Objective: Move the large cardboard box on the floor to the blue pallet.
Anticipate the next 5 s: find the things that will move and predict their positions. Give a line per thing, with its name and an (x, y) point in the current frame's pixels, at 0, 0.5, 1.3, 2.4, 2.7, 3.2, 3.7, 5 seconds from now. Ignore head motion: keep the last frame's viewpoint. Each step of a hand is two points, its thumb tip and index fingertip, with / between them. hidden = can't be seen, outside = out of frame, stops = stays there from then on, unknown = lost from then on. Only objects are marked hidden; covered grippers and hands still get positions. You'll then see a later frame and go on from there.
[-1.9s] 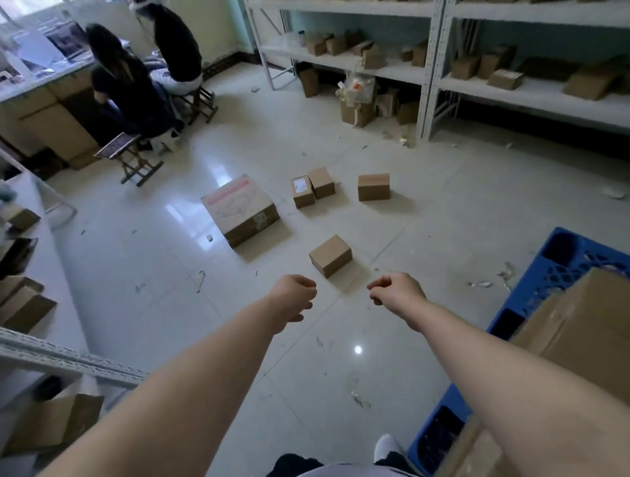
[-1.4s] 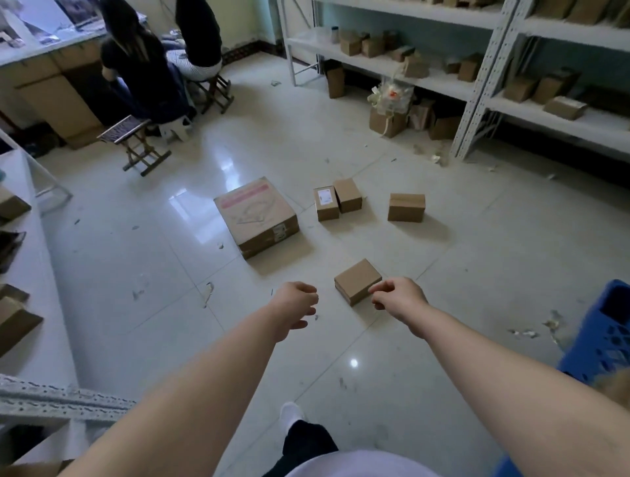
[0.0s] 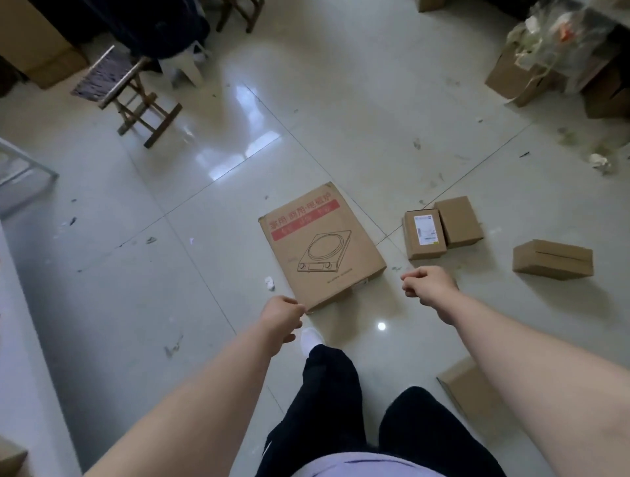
large cardboard box with red print and cooker drawing: (322, 245) (322, 245) (317, 248) (338, 204) (353, 189) (418, 207) (584, 381) outside
left hand: (299, 306)/(301, 305) (295, 278)/(296, 279) (302, 272)/(293, 283) (289, 208)/(273, 219) (299, 182)/(280, 192) (359, 173)/(338, 178) (544, 279)/(506, 256) outside
right hand: (411, 283)/(401, 280) (368, 248)/(365, 247) (359, 248)/(368, 247) (387, 205)/(396, 206) (412, 191)/(422, 192) (501, 246)/(515, 256) outside unknown

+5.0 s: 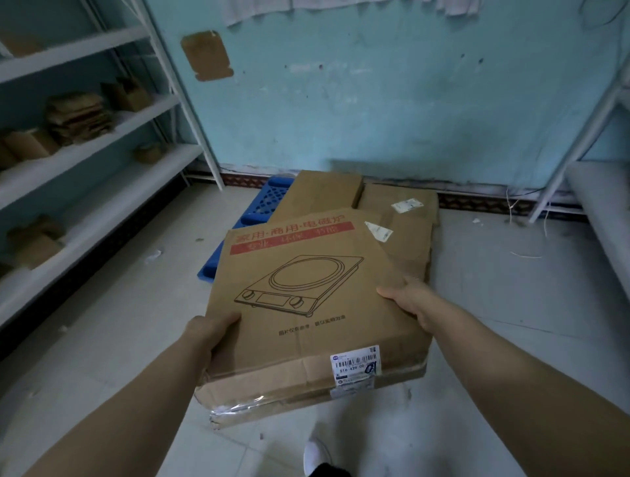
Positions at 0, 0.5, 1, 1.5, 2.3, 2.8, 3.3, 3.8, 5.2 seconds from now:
large cardboard box with red print and cooker drawing: (307, 300) (296, 240) (303, 198) (307, 184) (311, 187) stops
left hand: (241, 310)/(225, 325) (246, 231)/(233, 244) (264, 186)/(251, 198) (271, 173)/(260, 179) (277, 194)/(266, 186) (283, 193)/(286, 192) (308, 181)/(312, 184) (315, 177)/(317, 179) (262, 235)/(267, 235)
right hand: (374, 286)/(385, 279) (343, 223)/(355, 229) (343, 182)/(354, 189) (332, 181)/(352, 191) (341, 205)/(354, 204) (339, 199)/(344, 200) (354, 195)/(351, 193) (358, 190)/(356, 190) (317, 252)/(308, 250)

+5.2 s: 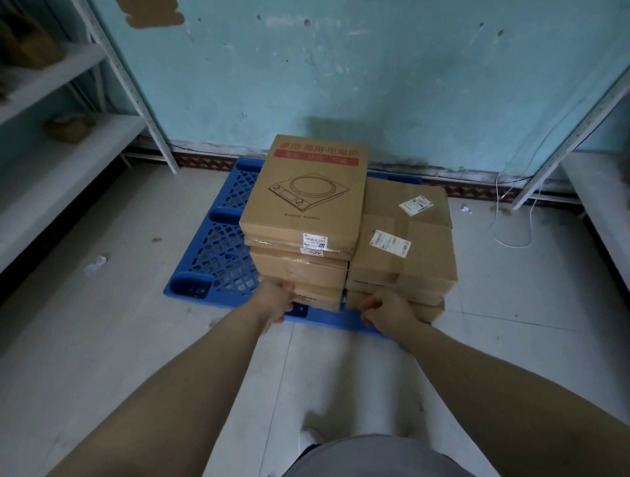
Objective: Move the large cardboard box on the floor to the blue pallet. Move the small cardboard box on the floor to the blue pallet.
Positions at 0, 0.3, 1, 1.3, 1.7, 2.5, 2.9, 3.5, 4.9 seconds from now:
left hand: (291, 296)/(294, 289) (325, 315)/(333, 311) (435, 474)/(421, 452) outside/(447, 476) outside outside outside unknown
right hand: (368, 314)/(360, 315) (402, 325)/(398, 324) (488, 430)/(487, 434) (531, 462)/(528, 464) outside outside outside outside outside

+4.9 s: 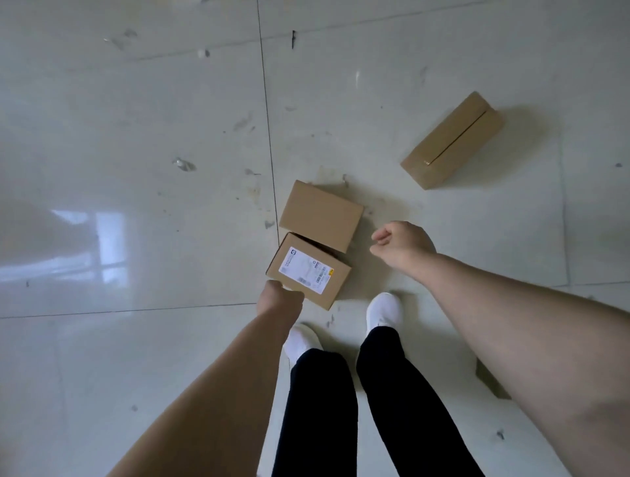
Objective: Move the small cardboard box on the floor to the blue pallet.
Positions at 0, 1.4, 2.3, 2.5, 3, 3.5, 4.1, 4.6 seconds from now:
small cardboard box with white label: (308, 270) (304, 266) (299, 255) (307, 250) hidden hidden hidden hidden
small plain cardboard box: (321, 215) (341, 224) (363, 209) (407, 197) hidden hidden hidden hidden
left hand: (295, 295)/(280, 285) (300, 258)/(295, 271) (297, 242)/(278, 257) (307, 229)/(279, 242) unknown
right hand: (373, 246)/(369, 240) (339, 264)/(359, 211) (350, 270)/(397, 192) (379, 280)/(462, 182) unknown

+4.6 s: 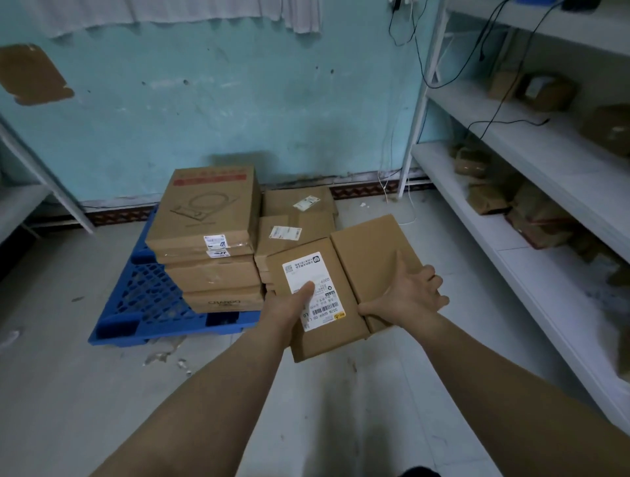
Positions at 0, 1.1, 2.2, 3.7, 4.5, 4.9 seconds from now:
small cardboard box with white label: (317, 296) (305, 179) (275, 183) hidden hidden hidden
small plain cardboard box: (379, 267) (340, 151) (307, 176) hidden hidden hidden
left hand: (313, 286)/(295, 289) (305, 168)/(289, 189) (278, 187)/(270, 190) (324, 354)/(309, 359) outside outside
right hand: (354, 310)/(401, 249) (328, 166)/(349, 145) (315, 183)/(319, 184) (302, 298)/(300, 309) outside outside

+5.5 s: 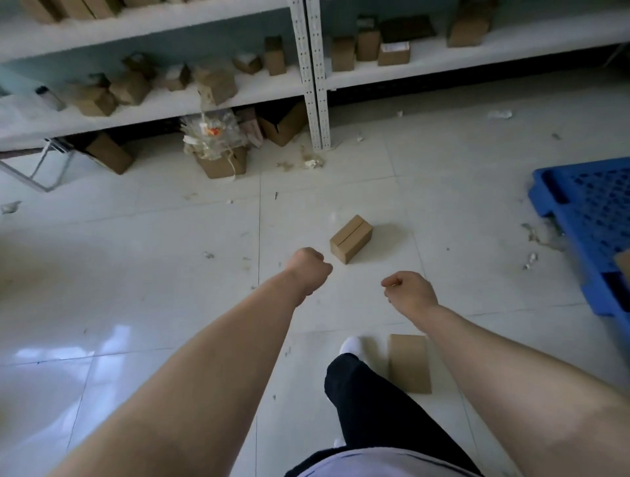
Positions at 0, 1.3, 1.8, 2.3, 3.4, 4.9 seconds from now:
small cardboard box with taped seam: (350, 239) (350, 239) (350, 239) (350, 239) (359, 258) outside
small plain cardboard box: (408, 363) (408, 363) (410, 364) (400, 340) (377, 300) outside
left hand: (326, 267)/(321, 259) (397, 248)/(396, 250) (401, 304)/(400, 302) (376, 288)/(376, 284) (360, 271)/(351, 242) outside
right hand: (396, 288)/(382, 282) (425, 304)/(426, 307) (394, 343)/(429, 342) (380, 322)/(417, 313) (374, 273)/(411, 290) outside

